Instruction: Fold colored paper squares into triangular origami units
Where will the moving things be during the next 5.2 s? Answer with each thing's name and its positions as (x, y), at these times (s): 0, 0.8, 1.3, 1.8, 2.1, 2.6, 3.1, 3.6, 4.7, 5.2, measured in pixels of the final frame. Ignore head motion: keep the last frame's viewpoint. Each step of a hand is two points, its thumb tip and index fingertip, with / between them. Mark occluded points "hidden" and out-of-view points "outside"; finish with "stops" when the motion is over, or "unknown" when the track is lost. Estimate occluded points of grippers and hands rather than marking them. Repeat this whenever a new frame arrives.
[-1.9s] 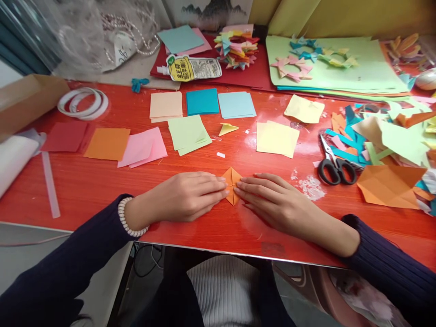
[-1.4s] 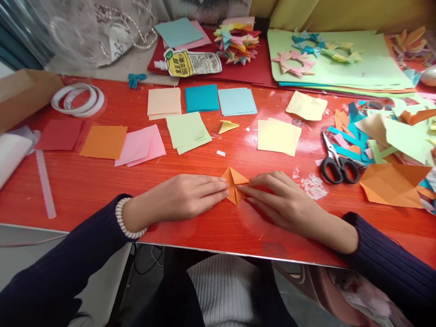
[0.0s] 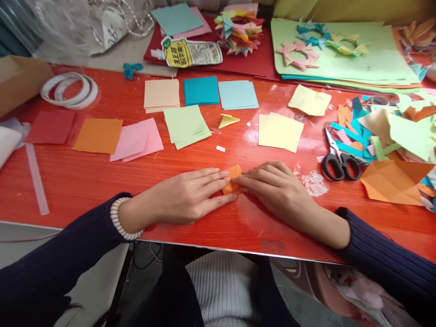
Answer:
left hand: (214, 199)/(236, 195) (205, 194)/(228, 197) (203, 193)/(227, 198) (203, 193)/(227, 195) (209, 200)/(233, 201) (212, 201)/(233, 201) (212, 201)/(233, 200) (212, 201)/(233, 201) (218, 185)/(221, 182) (225, 178)/(227, 163)
right hand: (251, 186)/(236, 182) (239, 188)/(241, 188) (237, 187)/(242, 188) (235, 187)/(243, 187) (237, 186)/(244, 187) (255, 181)/(256, 181) (259, 197)/(245, 187) (254, 196)/(243, 183) (241, 188)/(238, 187) (238, 175)/(235, 165)

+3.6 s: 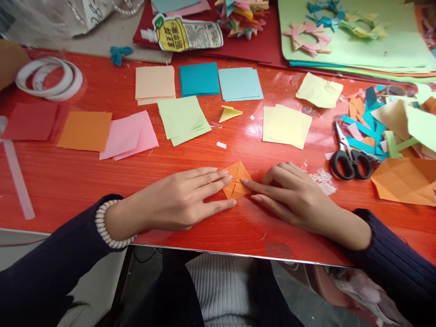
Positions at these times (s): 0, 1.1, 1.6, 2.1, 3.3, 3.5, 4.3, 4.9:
small folded orange paper: (236, 181) (232, 174) (231, 171) (228, 180) (234, 177) (234, 178) (235, 174) (236, 171)
left hand: (213, 203)/(236, 202) (219, 186)/(222, 182) (227, 178)/(228, 161) (224, 179)/(227, 175) (240, 167)/(234, 174) (241, 169)/(234, 175) (236, 183)/(237, 163) (234, 179)/(238, 173)
right hand: (258, 197)/(245, 183) (244, 189)/(241, 188) (240, 174)/(237, 163) (233, 182)/(236, 172) (242, 183)/(242, 193) (242, 184)/(244, 194) (247, 174)/(243, 167) (249, 177)/(238, 175)

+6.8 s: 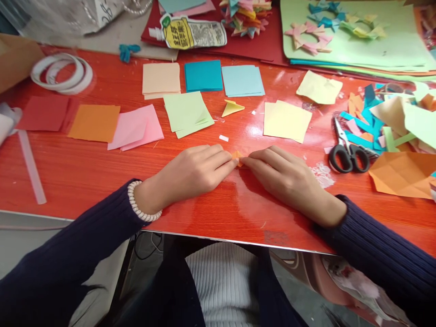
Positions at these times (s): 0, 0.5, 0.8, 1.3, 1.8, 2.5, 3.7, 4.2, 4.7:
small folded orange paper: (238, 158) (236, 165) (236, 165) (236, 161) (236, 161) (235, 161) (245, 163) (272, 146) (280, 142)
left hand: (230, 168)/(233, 163) (234, 162)/(236, 158) (235, 163)/(234, 162) (230, 170)/(233, 167) (229, 170)/(228, 168) (225, 176)/(231, 171) (245, 165)/(241, 165) (284, 129)/(268, 139) (291, 131)/(273, 148)
right hand: (253, 168)/(244, 163) (248, 161)/(243, 161) (247, 165)/(243, 163) (251, 171)/(243, 168) (249, 172)/(242, 170) (248, 175)/(241, 170) (248, 169)/(250, 164) (285, 139)/(273, 148) (277, 155)/(266, 161)

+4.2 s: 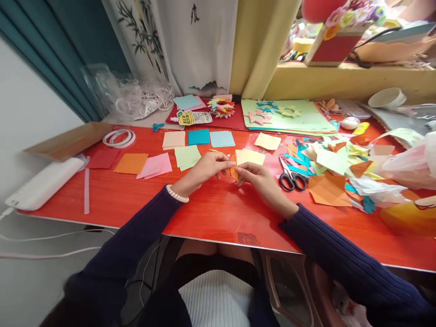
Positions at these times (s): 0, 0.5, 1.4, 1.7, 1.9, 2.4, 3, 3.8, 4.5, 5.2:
small folded orange paper: (234, 173) (235, 171) (240, 165) (238, 165) (238, 166) (233, 178) (229, 184) (227, 185) (229, 180) (236, 170)
left hand: (237, 163)/(232, 169) (238, 164)/(233, 173) (240, 168)/(235, 171) (239, 167)/(237, 165) (239, 167)/(236, 169) (240, 167)/(235, 173) (240, 174)/(233, 180) (240, 176)/(227, 181) (230, 157)/(232, 166) (237, 171)/(236, 171)
right hand: (237, 168)/(235, 174) (233, 176)/(231, 181) (241, 167)/(234, 174) (240, 165)/(231, 174) (236, 172)/(230, 176) (233, 178)/(228, 185) (229, 182)/(229, 190) (229, 184)/(228, 191) (231, 180)/(234, 189) (239, 173)/(239, 175)

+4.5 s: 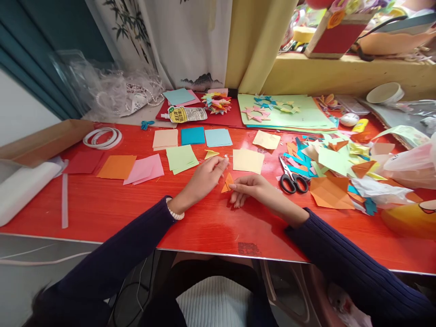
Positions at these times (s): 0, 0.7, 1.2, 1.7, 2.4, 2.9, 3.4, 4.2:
small folded orange paper: (227, 184) (234, 174) (230, 180) (228, 183) (229, 181) hidden hidden (214, 161)
creased orange paper sheet: (332, 193) (332, 193) (332, 193) (332, 193) (332, 193) (331, 191) (314, 193) (225, 191)
left hand: (228, 160)/(230, 169) (236, 176)/(235, 175) (235, 179)/(227, 183) (234, 177)/(226, 183) (233, 178)/(223, 183) (221, 182)/(225, 175) (218, 185)/(222, 166) (210, 197)/(214, 198)
right hand: (230, 186)/(233, 195) (238, 177)/(239, 179) (231, 187)/(231, 197) (230, 187)/(232, 199) (234, 184)/(236, 182) (338, 189)/(348, 186) (330, 189)/(331, 188) (235, 203)/(231, 192)

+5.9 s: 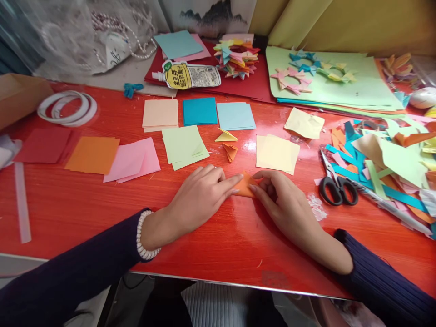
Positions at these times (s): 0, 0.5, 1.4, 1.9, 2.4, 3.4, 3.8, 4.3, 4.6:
creased orange paper sheet: (245, 186) (246, 186) (246, 183) (246, 181) (244, 185) (241, 208) (236, 206) (246, 200) (245, 195)
left hand: (236, 190)/(242, 175) (237, 191)/(243, 176) (237, 190)/(242, 176) (224, 193)/(242, 194) (211, 197)/(232, 199) (223, 193)/(232, 203) (239, 218)/(243, 196) (233, 222)/(235, 203) (228, 216)/(234, 206)
right hand: (254, 187)/(255, 181) (254, 187)/(256, 178) (253, 215)/(242, 199) (251, 216)/(242, 198) (271, 213)/(257, 202) (266, 215)/(256, 200) (262, 230)/(245, 217) (264, 219)/(251, 213) (258, 211)/(251, 212)

